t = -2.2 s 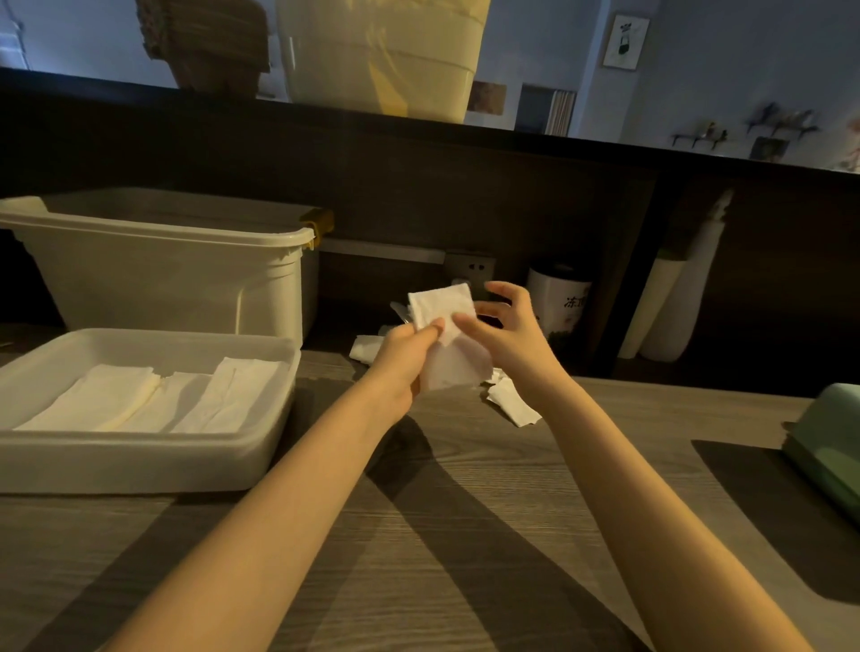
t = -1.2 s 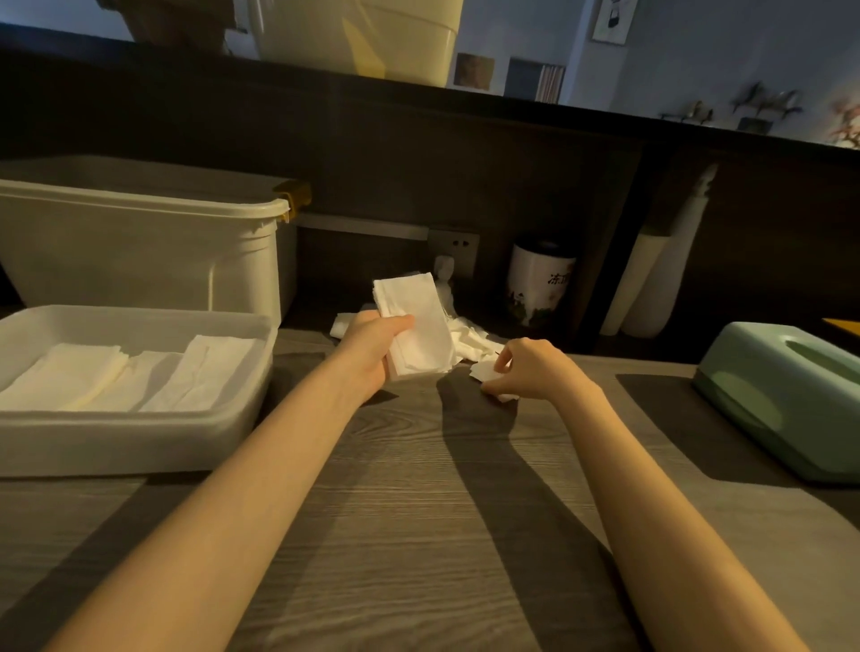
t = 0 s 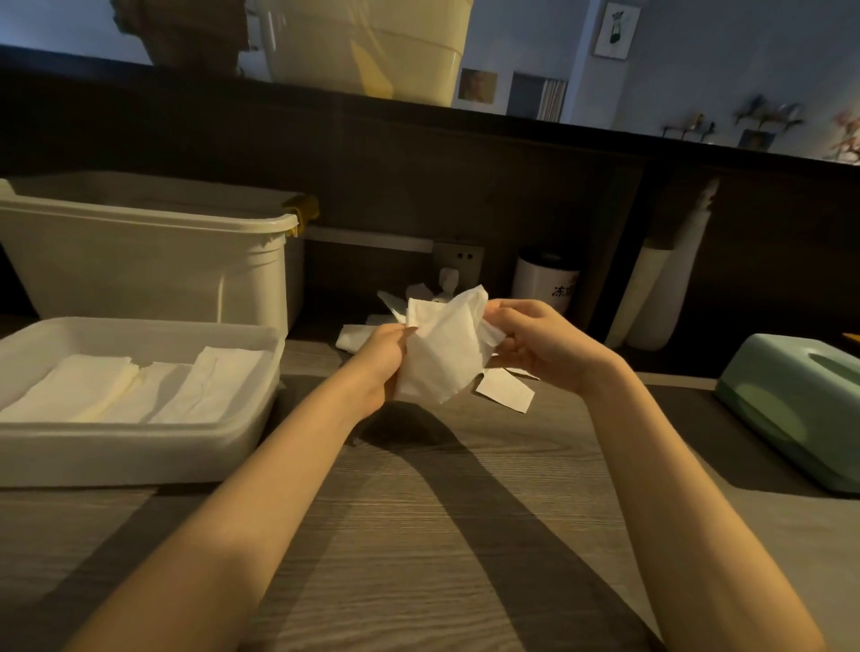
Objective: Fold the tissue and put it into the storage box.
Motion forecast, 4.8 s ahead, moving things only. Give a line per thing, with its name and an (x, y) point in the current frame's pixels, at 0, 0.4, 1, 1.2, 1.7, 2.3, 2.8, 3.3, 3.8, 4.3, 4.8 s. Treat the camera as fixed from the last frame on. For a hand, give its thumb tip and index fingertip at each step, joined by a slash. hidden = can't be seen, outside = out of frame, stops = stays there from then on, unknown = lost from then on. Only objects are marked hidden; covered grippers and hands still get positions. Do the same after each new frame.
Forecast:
stack of folded white tissues: (422, 336) (437, 367) (449, 361) (441, 357) (425, 349) (404, 352) (431, 369) (437, 369) (425, 359) (443, 353) (420, 339)
white tissue: (505, 390) (505, 390) (505, 390) (505, 390) (500, 388) (484, 328) (448, 350) (459, 354) (463, 323) (445, 346) hidden
left hand: (422, 322)/(432, 331) (458, 352)/(455, 339) (459, 356)/(455, 342) (445, 349)/(443, 333) (423, 342)/(416, 330) (399, 338)/(390, 332) (420, 325)/(436, 333) (444, 359)/(445, 343) (425, 333)/(428, 328) (441, 326)/(444, 324) (413, 329)/(406, 328)
right hand: (475, 312)/(458, 320) (474, 315)/(464, 329) (453, 341)/(455, 301) (469, 323)/(469, 302) (490, 391)/(504, 377) (498, 312)/(499, 324) (466, 329)/(459, 342) (467, 324)/(458, 338) (489, 301)/(479, 311) (459, 309)/(461, 308) (426, 345)/(451, 297)

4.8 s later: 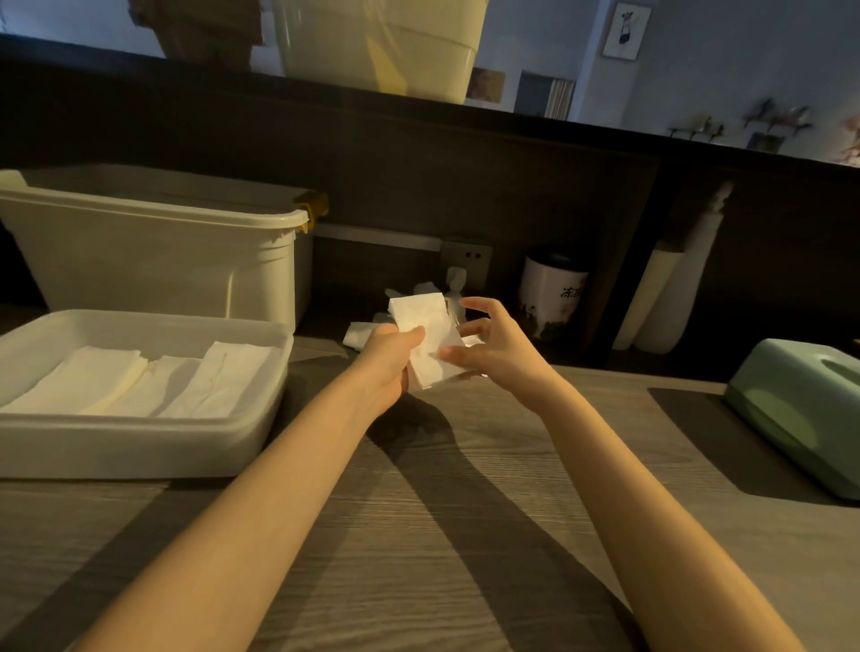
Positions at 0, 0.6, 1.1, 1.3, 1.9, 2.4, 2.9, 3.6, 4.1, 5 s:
stack of folded white tissues: (429, 339) (412, 339) (413, 342) (407, 342) (407, 349) (427, 340) (424, 338) (358, 314) (360, 314) (356, 351)
loose pile of white tissues: (484, 354) (484, 354) (484, 354) (484, 354) hidden hidden hidden (428, 331) (418, 326) (387, 528)
white tissue: hidden (481, 358) (478, 356) (477, 346) (441, 325) (430, 334) (424, 336) hidden hidden hidden
left hand: (422, 329)/(415, 328) (402, 326)/(395, 325) (402, 329)/(395, 327) (398, 327)/(392, 327) (401, 320)/(408, 319) (402, 285)/(426, 308) (419, 320)/(410, 320) (345, 297)/(341, 292) (349, 296)/(344, 291) (348, 329)/(345, 321)
right hand: (435, 345)/(460, 297) (490, 354)/(504, 340) (497, 353)/(504, 348) (507, 324)/(508, 329) (459, 291)/(458, 283) (446, 300)/(457, 284) (441, 302)/(450, 284) (395, 363)/(413, 305) (426, 338)/(420, 308) (454, 390)/(447, 380)

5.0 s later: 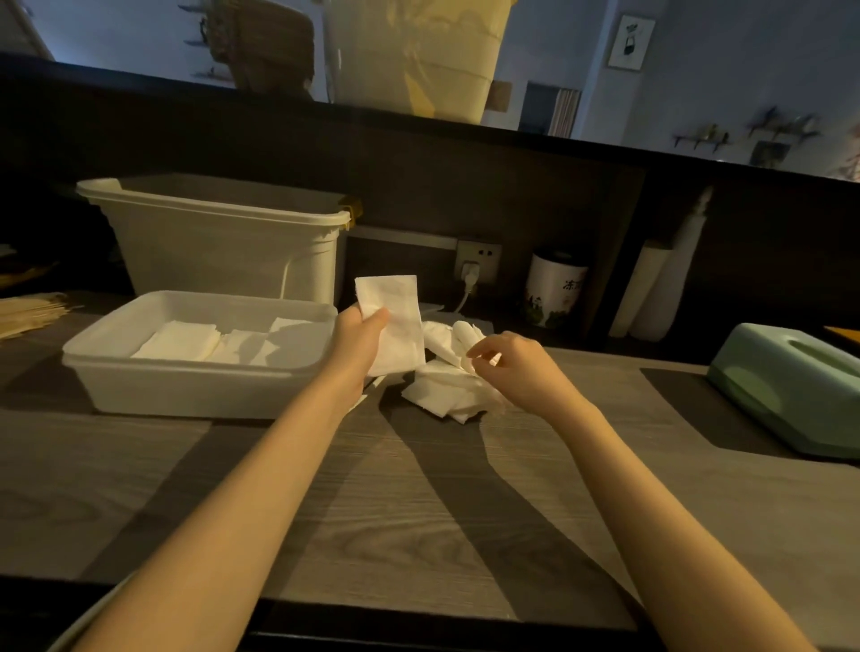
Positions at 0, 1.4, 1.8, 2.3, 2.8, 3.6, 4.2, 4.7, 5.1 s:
stack of folded white tissues: (391, 324) (405, 361) (424, 367) (402, 348) (389, 345) (402, 359) (409, 343) (385, 334) (385, 335)
white tissue: (468, 344) (416, 350) (428, 362) hidden hidden hidden hidden hidden hidden
white tissue: hidden hidden hidden (443, 391) (439, 388) (438, 329) (411, 342) hidden hidden
left hand: (386, 305)/(382, 300) (392, 342)/(407, 344) (422, 343)/(415, 344) (399, 338)/(389, 330) (384, 330)/(374, 321) (405, 338)/(404, 339) (404, 334)/(393, 331) (380, 322)/(371, 316) (379, 323)/(369, 315)
right hand: (471, 356)/(465, 349) (438, 344)/(445, 308) (439, 341)/(452, 321) (458, 332)/(458, 318) (449, 377)/(449, 353) (451, 321)/(454, 317) (448, 325)/(449, 313) (445, 415)/(431, 384) (439, 378)/(438, 371)

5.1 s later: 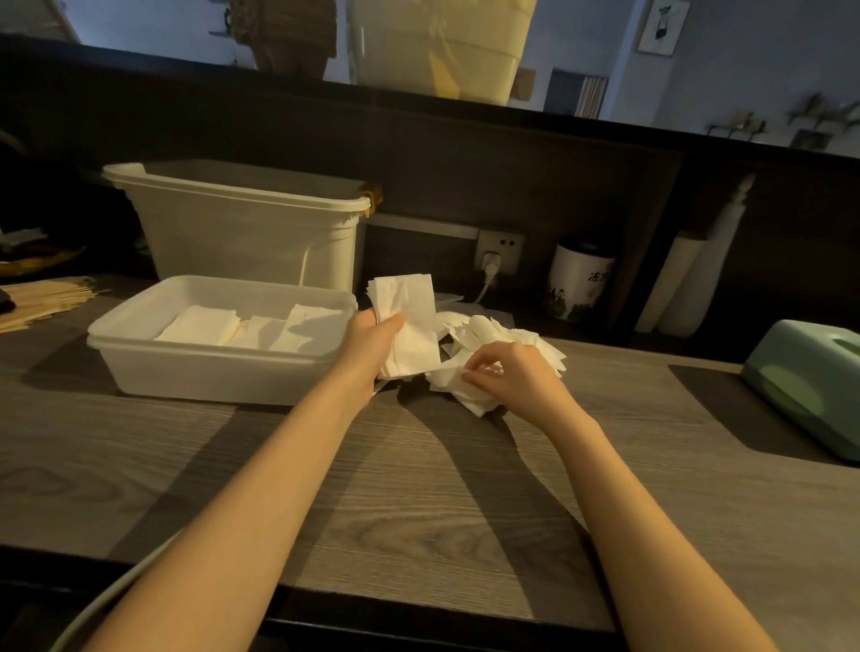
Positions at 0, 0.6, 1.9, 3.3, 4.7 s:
stack of folded white tissues: (406, 325) (411, 327) (444, 362) (418, 337) (454, 353)
white tissue: (461, 378) (495, 328) (467, 345) hidden hidden
white tissue: hidden hidden hidden (472, 390) (481, 336)
left hand: (401, 313)/(390, 304) (403, 311)/(398, 309) (431, 330)/(444, 334) (411, 323)/(404, 320) (457, 317)/(467, 327)
right hand: (460, 370)/(459, 363) (517, 296)/(509, 295) (475, 325)/(480, 323) (493, 386)/(478, 369) (497, 322)/(492, 329)

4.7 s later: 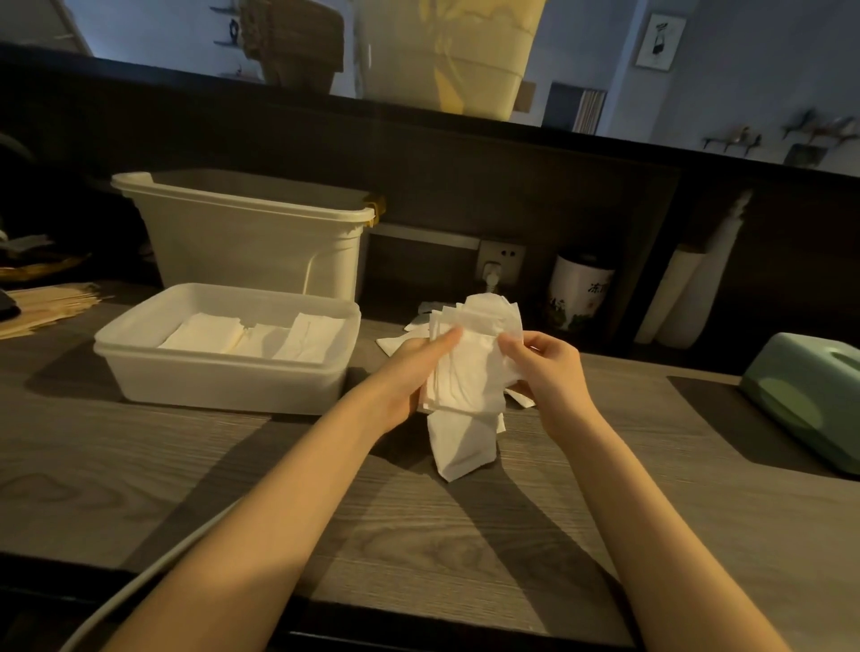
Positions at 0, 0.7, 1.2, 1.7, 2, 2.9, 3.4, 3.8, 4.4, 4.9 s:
stack of folded white tissues: (457, 363) (438, 353) (448, 362) (435, 347) (427, 342) (456, 381) (445, 388) (438, 376) (445, 374) (473, 389)
white tissue: (484, 347) (506, 324) (456, 348) (435, 343) hidden hidden hidden hidden hidden hidden
white tissue: (462, 444) (462, 444) (462, 444) (456, 431) (473, 419) (514, 392) (492, 388) (485, 391) (502, 384) (486, 384)
left hand: (460, 328)/(470, 337) (422, 330)/(438, 338) (463, 342)/(451, 340) (438, 345)/(428, 337) (426, 336)/(418, 330) (453, 350)/(455, 357) (475, 377)/(467, 373) (457, 364)/(452, 355) (447, 350)/(443, 352) (452, 320)/(478, 349)
right hand: (499, 333)/(494, 339) (517, 316)/(516, 305) (465, 341)/(478, 320) (460, 398)/(456, 371) (465, 394)/(476, 395) (538, 307)/(525, 323) (492, 344)/(500, 323) (504, 366)/(484, 361) (517, 329)/(507, 335) (499, 331)/(494, 338)

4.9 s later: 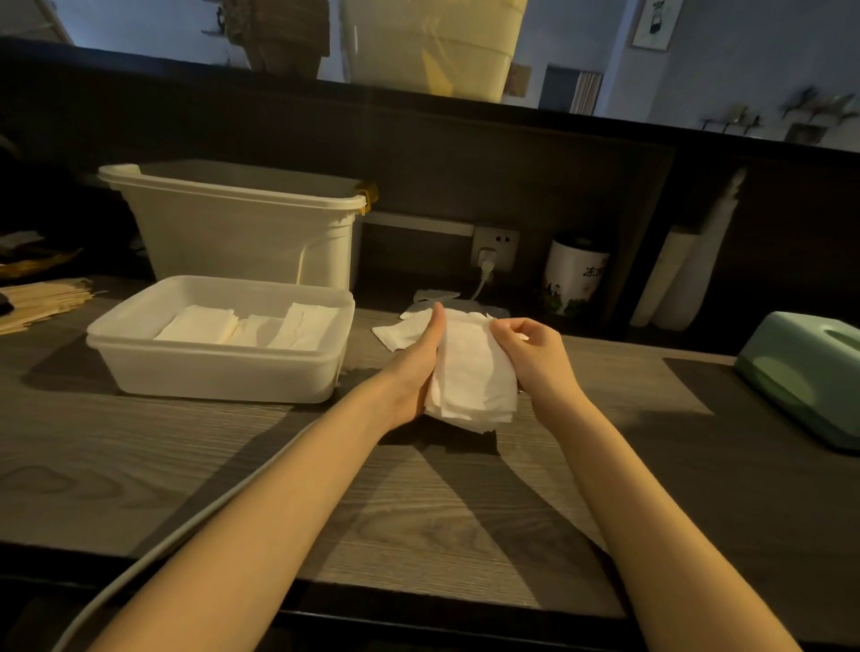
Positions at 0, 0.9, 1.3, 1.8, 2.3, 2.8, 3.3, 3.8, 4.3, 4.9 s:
stack of folded white tissues: (468, 374) (462, 368) (466, 359) (471, 364) (472, 367) (484, 359) (404, 274) (250, 298) (254, 325) (250, 327)
left hand: (444, 306)/(472, 334) (455, 365)/(431, 322) (456, 364)/(436, 316) (462, 380)/(429, 330) (465, 374)/(448, 332) (480, 338)/(476, 340) (386, 243)/(377, 246) (238, 283)/(238, 288) (240, 319)/(226, 323) (261, 283)/(253, 277)
right hand: (492, 316)/(487, 323) (480, 359)/(500, 327) (474, 367)/(493, 313) (474, 391)/(506, 329) (493, 353)/(521, 322) (505, 312)/(508, 309) (400, 256)/(430, 222) (316, 266)/(329, 252) (310, 273)/(317, 264) (331, 265)/(324, 253)

